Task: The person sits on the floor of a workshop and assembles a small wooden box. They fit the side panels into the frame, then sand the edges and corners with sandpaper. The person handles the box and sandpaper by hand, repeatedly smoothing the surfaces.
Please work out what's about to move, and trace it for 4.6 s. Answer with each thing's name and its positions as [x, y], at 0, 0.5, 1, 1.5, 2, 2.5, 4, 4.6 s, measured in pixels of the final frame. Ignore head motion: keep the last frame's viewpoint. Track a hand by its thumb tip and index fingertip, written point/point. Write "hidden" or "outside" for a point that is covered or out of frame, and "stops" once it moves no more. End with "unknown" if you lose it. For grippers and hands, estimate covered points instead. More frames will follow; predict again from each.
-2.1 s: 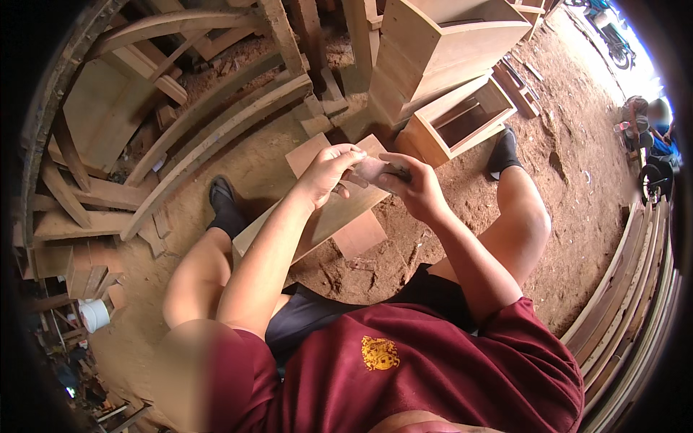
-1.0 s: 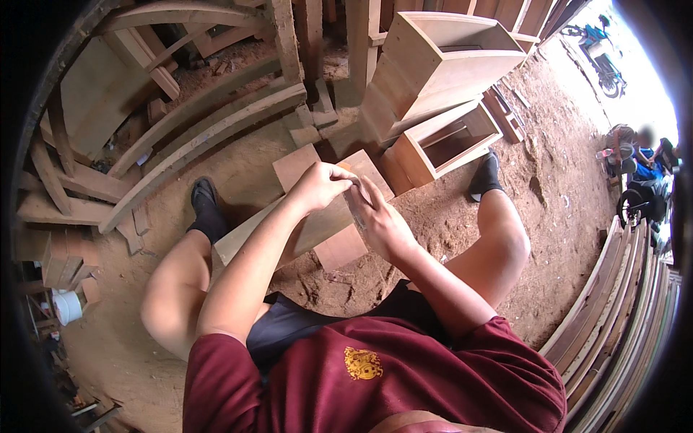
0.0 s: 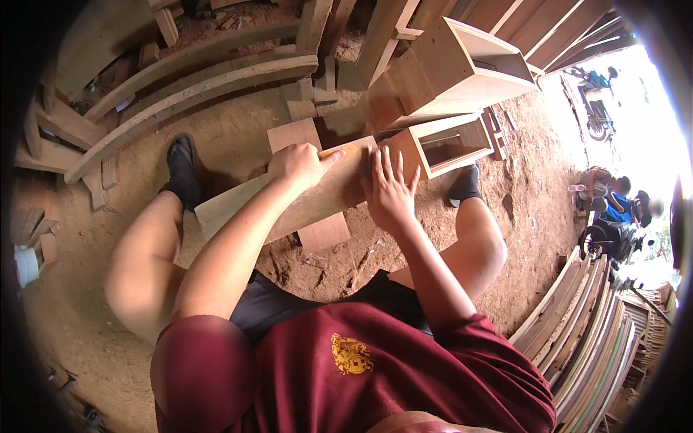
folded piece of sandpaper: [369, 155] [366, 123] [385, 165] [373, 139] [382, 160] [380, 151] [385, 147] [310, 246]
long wooden box panel: [298, 195] [301, 194] [302, 193] [297, 195] [298, 193] [298, 194] [299, 170] [307, 172]
left hand: [344, 156]/[309, 168] [342, 155]/[306, 165] [342, 155]/[308, 167] [345, 156]/[309, 166] [341, 156]/[308, 165] [345, 156]/[310, 167] [265, 106]/[266, 124] [297, 111]/[279, 128]
right hand: [365, 179]/[380, 151] [361, 144]/[375, 123] [381, 175]/[390, 158] [373, 150]/[374, 140] [376, 179]/[384, 154] [380, 176]/[382, 148] [396, 164]/[393, 145] [326, 278]/[312, 248]

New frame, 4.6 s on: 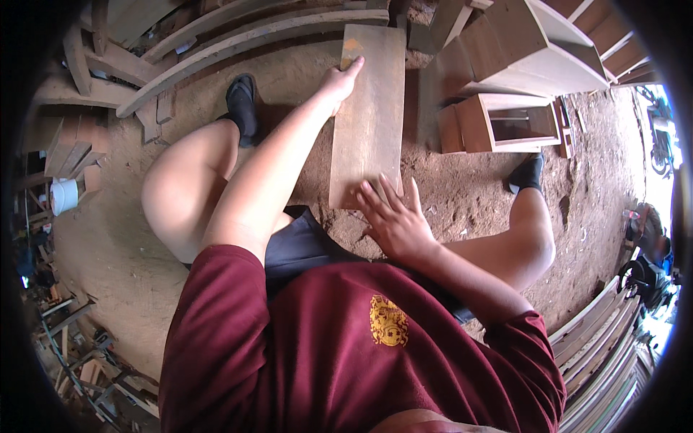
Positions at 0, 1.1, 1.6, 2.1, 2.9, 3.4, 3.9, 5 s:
folded piece of sandpaper: [360, 193] [386, 56] hidden hidden hidden hidden hidden [391, 73]
long wooden box panel: [368, 117] [385, 137] [389, 135] [394, 132] hidden hidden hidden [387, 134]
left hand: [365, 59]/[345, 75] [326, 209]/[363, 158] [335, 224]/[364, 163] [340, 224]/[366, 172] unknown
right hand: [369, 230]/[361, 195] [379, 74]/[386, 48] [381, 66]/[387, 43] [395, 90]/[386, 62] [394, 113]/[382, 91] [398, 108]/[388, 88] [396, 109]/[386, 90] [391, 102]/[385, 79]

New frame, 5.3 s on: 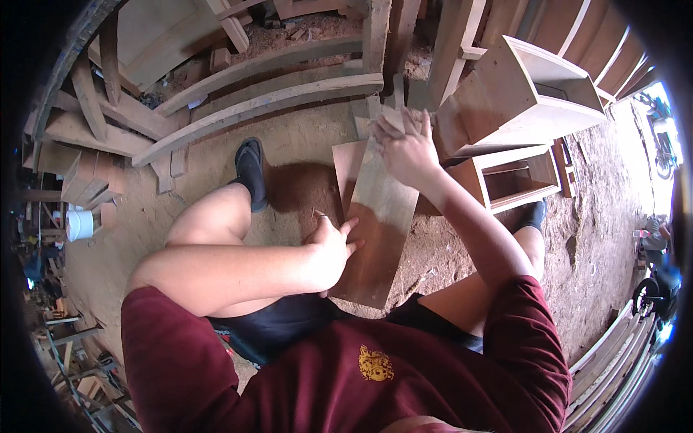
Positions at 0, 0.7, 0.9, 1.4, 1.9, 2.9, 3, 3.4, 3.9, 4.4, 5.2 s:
folded piece of sandpaper: [383, 129] [366, 188] [390, 127] [379, 144] [366, 185] hidden hidden hidden hidden hidden hidden
long wooden box panel: [382, 209] [379, 212] [385, 209] [378, 213] [378, 212] [389, 204] [387, 202] [407, 204] [389, 206] [382, 201] [378, 209]
left hand: [320, 299]/[357, 243] [331, 290]/[334, 260] [340, 290]/[341, 260] [345, 293]/[341, 264] [353, 291]/[347, 264] [371, 279]/[377, 249] [377, 277]/[383, 245] [398, 286]/[410, 249] [373, 283]/[386, 262] [369, 270]/[405, 259] [354, 281]/[393, 260]
right hand: [381, 152]/[375, 128] [380, 207]/[360, 187] [391, 152]/[383, 129] [390, 179]/[372, 150] [386, 205]/[363, 192] [402, 179]/[384, 155] [398, 149]/[391, 125] [405, 184]/[390, 160] [407, 160]/[390, 142] [391, 154]/[376, 133] [396, 193]/[373, 180]

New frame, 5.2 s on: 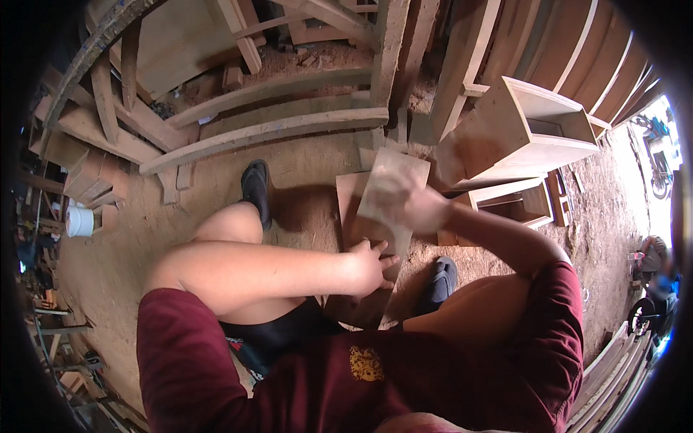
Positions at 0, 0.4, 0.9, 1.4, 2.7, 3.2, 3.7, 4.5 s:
folded piece of sandpaper: hidden hidden hidden [397, 152] hidden [367, 228] [367, 225] [366, 232]
left hand: [353, 302]/[391, 285] [354, 300]/[398, 284] [368, 289]/[400, 286] [375, 297]/[398, 293] [374, 303]/[404, 298] [370, 308]/[403, 301] unknown
right hand: [398, 222]/[377, 208] [390, 225]/[375, 214] [392, 222]/[374, 209] [401, 183]/[384, 163] [398, 214]/[381, 189] [386, 256]/[361, 243] [388, 241]/[362, 225] [385, 252]/[362, 238]

